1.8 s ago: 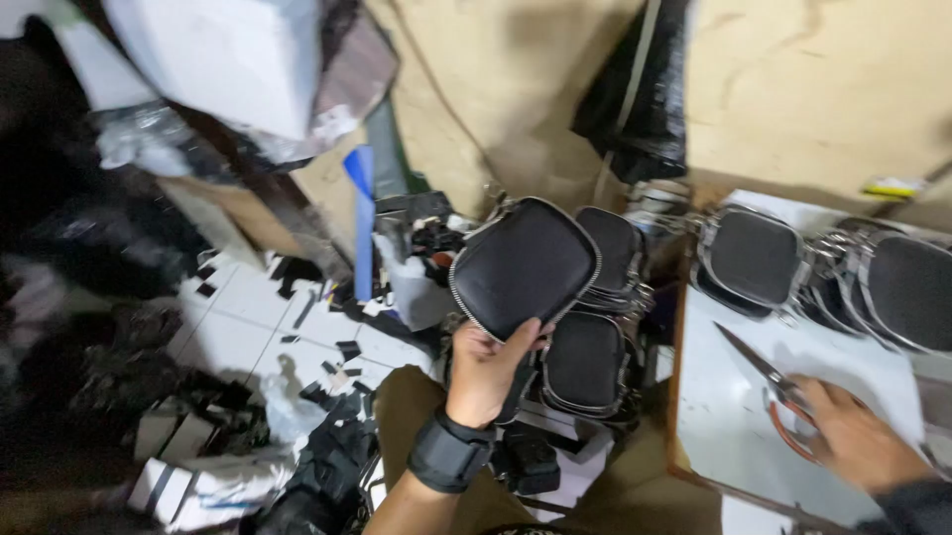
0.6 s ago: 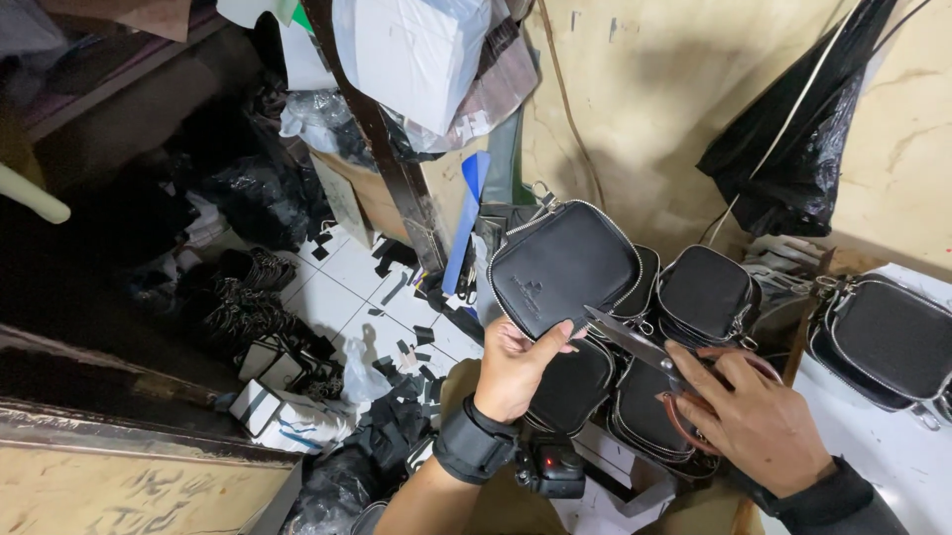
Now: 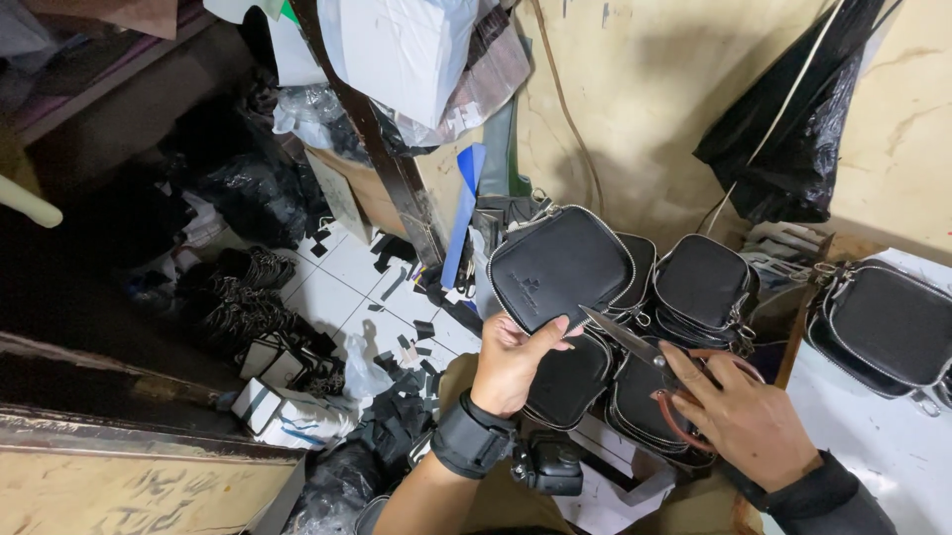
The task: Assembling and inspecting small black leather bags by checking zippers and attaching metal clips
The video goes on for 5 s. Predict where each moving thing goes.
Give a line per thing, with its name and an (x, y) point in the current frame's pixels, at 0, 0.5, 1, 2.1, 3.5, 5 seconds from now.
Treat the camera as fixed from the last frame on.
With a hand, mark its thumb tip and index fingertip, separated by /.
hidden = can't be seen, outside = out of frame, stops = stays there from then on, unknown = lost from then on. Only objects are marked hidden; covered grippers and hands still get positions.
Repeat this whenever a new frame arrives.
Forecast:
black leather zipper-edged bag panel: (561, 270) (577, 282) (629, 321) (833, 306) (882, 325) (882, 325)
large scissors with red-brown handles: (662, 363) (824, 402) (889, 470) (901, 480) stops
black zipper-edged bag panel with white backing: (643, 401) (643, 401) (643, 401) (643, 401) (648, 379) (670, 322)
left hand: (566, 321)/(569, 312) (573, 325)/(576, 309) (604, 352)/(612, 340) (606, 340)/(616, 320) (557, 317)/(553, 297) (636, 312)/(632, 294)
right hand: (674, 396)/(665, 346) (818, 437)/(830, 391) (893, 509)/(903, 461) (891, 389)/outside (602, 409)/(608, 401) (710, 293)/(714, 273)

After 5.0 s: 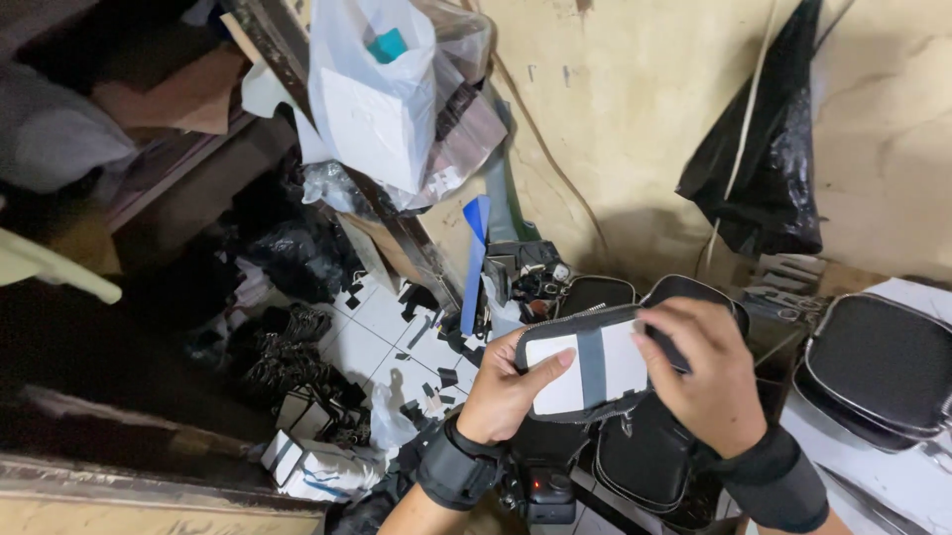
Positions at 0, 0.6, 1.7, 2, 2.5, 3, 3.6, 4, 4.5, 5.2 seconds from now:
black zipper-edged bag panel with white backing: (589, 366) (609, 378) (615, 379) (615, 381) (614, 388) stops
left hand: (569, 357)/(568, 339) (594, 367)/(602, 343) (600, 374)/(606, 354) (605, 375)/(612, 356) (600, 373)/(609, 351) (600, 377)/(608, 356) (600, 378)/(599, 357) (589, 372)/(590, 352) stops
right hand: (642, 336)/(644, 316) (618, 358)/(614, 333) (622, 361)/(612, 347) (619, 362)/(617, 350) (615, 367)/(615, 345) (626, 362)/(620, 355) (621, 359)/(614, 350) (636, 358)/(632, 346) (622, 364)/(620, 360) (628, 365)/(621, 355)

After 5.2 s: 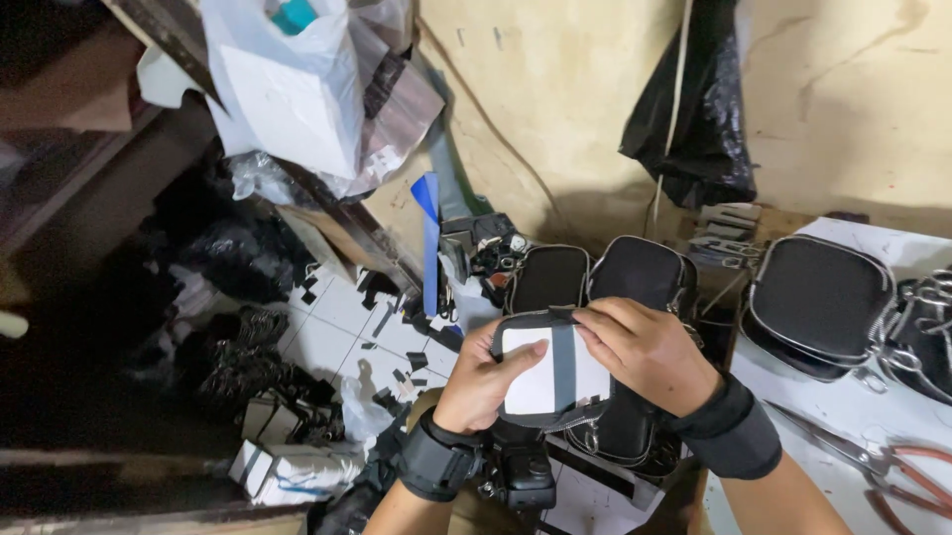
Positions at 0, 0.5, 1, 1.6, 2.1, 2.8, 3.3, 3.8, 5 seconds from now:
black zipper-edged bag panel with white backing: (562, 367) (558, 366) (557, 366) (558, 368) (556, 367) (556, 366) (553, 361) (567, 289) (550, 291)
left hand: (547, 345)/(546, 318) (550, 343)/(550, 319) (542, 345)/(541, 322) (543, 346)/(544, 322) (540, 343)/(539, 320) (542, 343)/(541, 320) (537, 339)/(536, 312) (564, 352)/(568, 320) (507, 321)/(495, 279)
right hand: (583, 328)/(575, 320) (584, 314)/(584, 332) (586, 320)/(585, 321) (580, 324)/(574, 328) (587, 322)/(581, 311) (585, 317)/(582, 320) (585, 316)/(572, 293) (644, 285)/(654, 268) (604, 300)/(617, 278)

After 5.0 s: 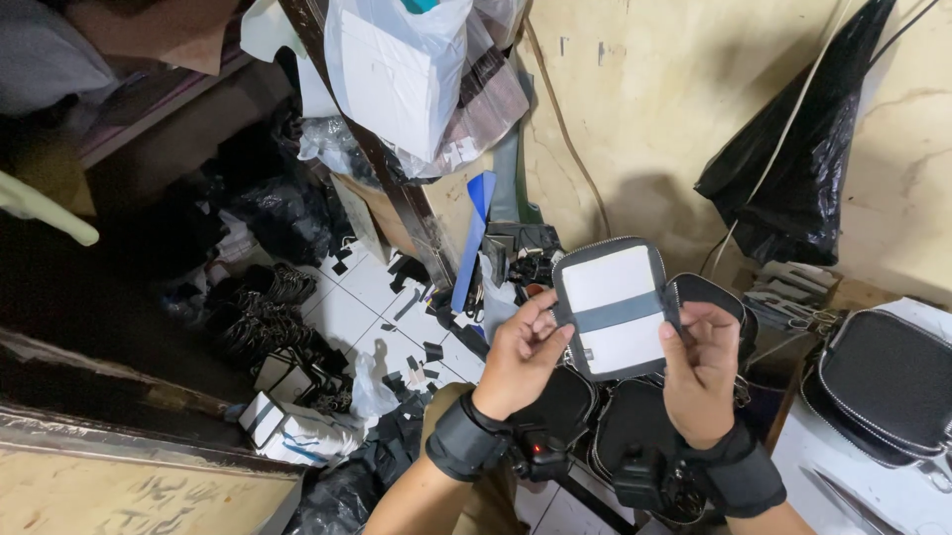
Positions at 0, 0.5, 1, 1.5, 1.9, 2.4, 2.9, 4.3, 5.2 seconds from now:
black zipper-edged bag panel with white backing: (616, 311) (617, 333) (622, 362) (619, 366) (617, 369) (614, 363) (612, 361) (625, 352) (626, 384)
left hand: (569, 331)/(562, 287) (577, 341)/(584, 325) (596, 363)/(598, 339) (597, 365)/(599, 343) (598, 367)/(602, 345) (597, 363)/(598, 342) (591, 357)/(592, 339) (594, 350)/(591, 335) (607, 374)/(614, 357)
right hand: (667, 331)/(686, 312) (633, 348)/(640, 325) (608, 361)/(603, 353) (621, 354)/(616, 344) (614, 360)/(609, 355) (609, 358)/(608, 347) (609, 355)/(607, 345) (665, 326)/(684, 305) (630, 348)/(627, 344)

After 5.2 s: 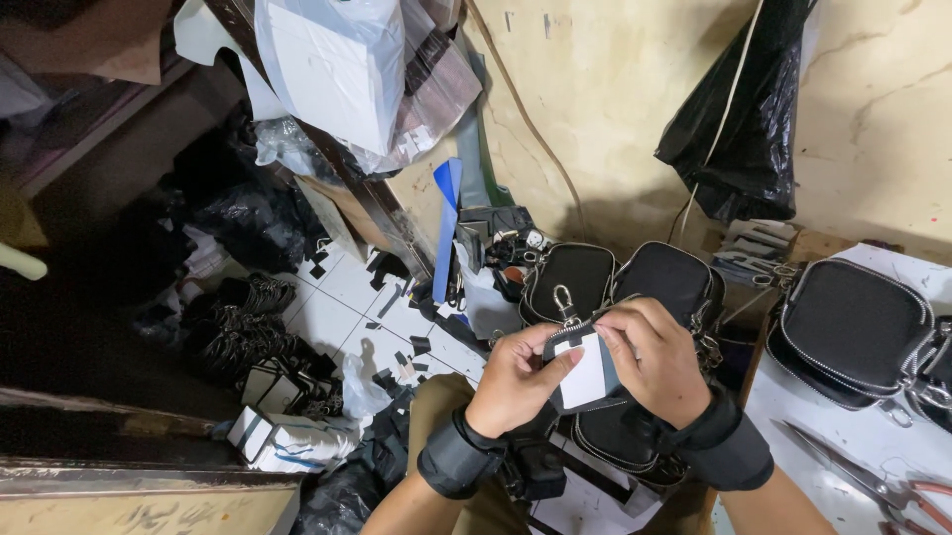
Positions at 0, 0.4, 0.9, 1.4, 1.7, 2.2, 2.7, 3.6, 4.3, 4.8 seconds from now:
black zipper-edged bag panel with white backing: (601, 361) (596, 355) (595, 348) (593, 351) (591, 349) (595, 361) (590, 371) (584, 371) (586, 366) (583, 347)
left hand: (581, 354)/(586, 336) (574, 347)/(577, 327) (571, 341)/(574, 320) (572, 344)/(576, 327) (571, 345)/(580, 331) (571, 348)/(580, 333) (565, 355)/(575, 341) (562, 349)/(573, 331) (564, 355)/(575, 337) (556, 350)/(564, 335)
right hand: (601, 324)/(599, 321) (610, 322)/(603, 324) (608, 332)/(603, 323) (591, 329)/(592, 315) (597, 328)/(595, 328) (597, 328)/(594, 324) (592, 338)/(596, 338) (596, 335)/(593, 334) (597, 336)/(598, 338) (597, 346)/(593, 338)

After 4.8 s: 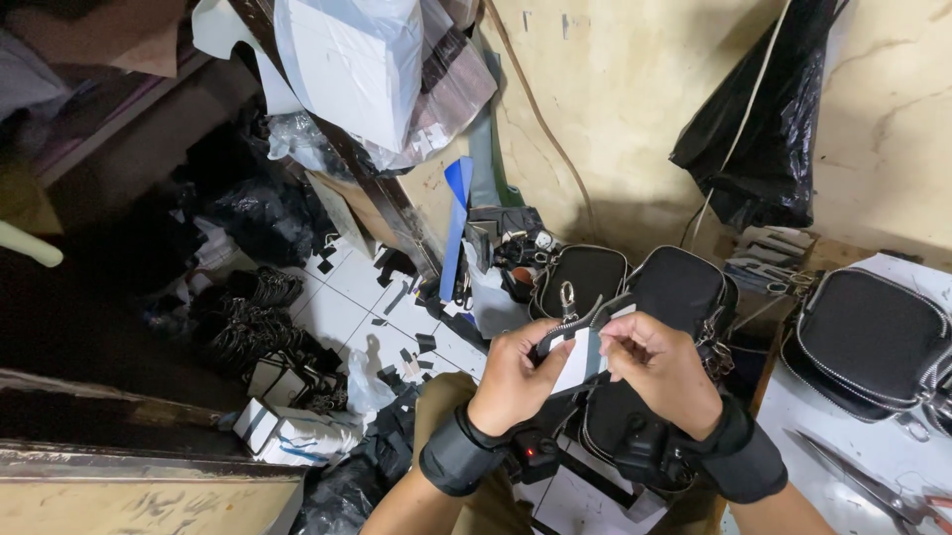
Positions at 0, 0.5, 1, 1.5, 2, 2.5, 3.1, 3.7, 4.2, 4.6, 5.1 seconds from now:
black zipper-edged bag panel with white backing: (593, 348) (596, 357) (600, 359) (592, 341) (605, 367) (595, 356) (592, 345) (603, 362) (598, 365) (591, 360) (596, 372)
right hand: (608, 347)/(603, 339) (600, 344)/(596, 339) (614, 352)/(606, 339) (597, 359)/(592, 352) (629, 327)/(621, 319) (594, 349)/(603, 334) (607, 352)/(597, 342) (629, 340)/(601, 328) (604, 343)/(601, 328) (604, 338)/(599, 341) (612, 342)/(611, 340)

